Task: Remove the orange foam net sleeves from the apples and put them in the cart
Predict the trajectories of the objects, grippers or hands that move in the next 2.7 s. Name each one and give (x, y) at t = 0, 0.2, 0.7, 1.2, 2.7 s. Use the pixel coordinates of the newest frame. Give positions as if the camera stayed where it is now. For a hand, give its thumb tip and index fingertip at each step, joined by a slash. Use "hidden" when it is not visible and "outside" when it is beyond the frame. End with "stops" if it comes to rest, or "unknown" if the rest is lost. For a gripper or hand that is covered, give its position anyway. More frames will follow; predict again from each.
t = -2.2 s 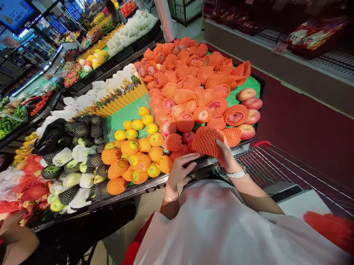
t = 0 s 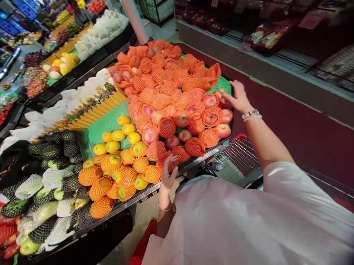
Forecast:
orange foam net sleeve: hidden hidden hidden (282, 192) (201, 173)
left hand: (176, 166)/(172, 155) (177, 162)/(174, 153) (203, 156)/(203, 150) (214, 154)/(217, 150) (190, 177)/(187, 178)
right hand: (225, 97)/(230, 88) (282, 124)/(295, 117) unknown

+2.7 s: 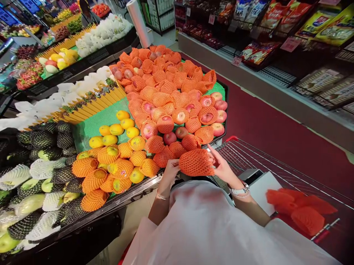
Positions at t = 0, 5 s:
orange foam net sleeve: (196, 163) (168, 147)
right hand: (204, 167)/(201, 147) (181, 150)/(184, 150)

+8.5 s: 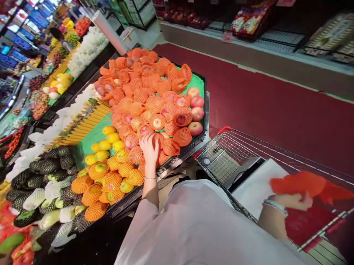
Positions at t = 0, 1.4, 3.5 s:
orange foam net sleeve: (155, 141) (146, 149) hidden
orange foam net sleeve: (288, 186) (139, 178) (141, 159)
left hand: (157, 140)/(154, 134) (124, 179)/(127, 173) (129, 170)/(135, 166)
right hand: (302, 181)/(306, 175) (154, 157)/(153, 145) (192, 132)/(193, 121)

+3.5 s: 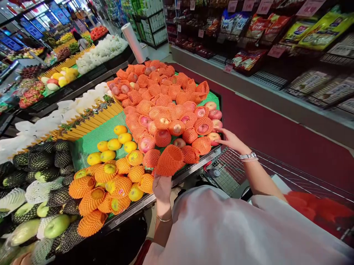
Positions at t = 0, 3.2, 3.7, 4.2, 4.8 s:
orange foam net sleeve: (169, 160) (172, 180) (171, 175) (177, 171) (186, 161)
red-yellow apple: (214, 138) (180, 172) (175, 170) hidden hidden
right hand: (215, 140)/(215, 130) (184, 185)/(176, 162) (179, 180)/(183, 179) (184, 167)/(180, 163) (197, 157)/(186, 153)

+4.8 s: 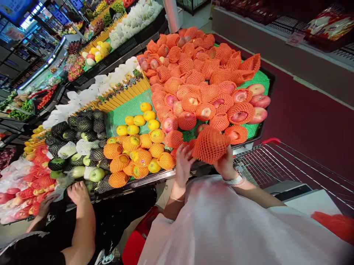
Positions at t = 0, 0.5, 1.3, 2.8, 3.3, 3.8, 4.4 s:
orange foam net sleeve: (210, 145) (199, 150) (192, 132) hidden (199, 128) (193, 129) (191, 133)
orange foam net sleeve: hidden hidden hidden hidden hidden (305, 211) (219, 154)
left hand: (176, 151)/(186, 145) (190, 150)/(194, 143) (189, 137)/(187, 126) unknown
right hand: (226, 144)/(213, 138) (204, 157)/(206, 136) (197, 126)/(193, 125) unknown

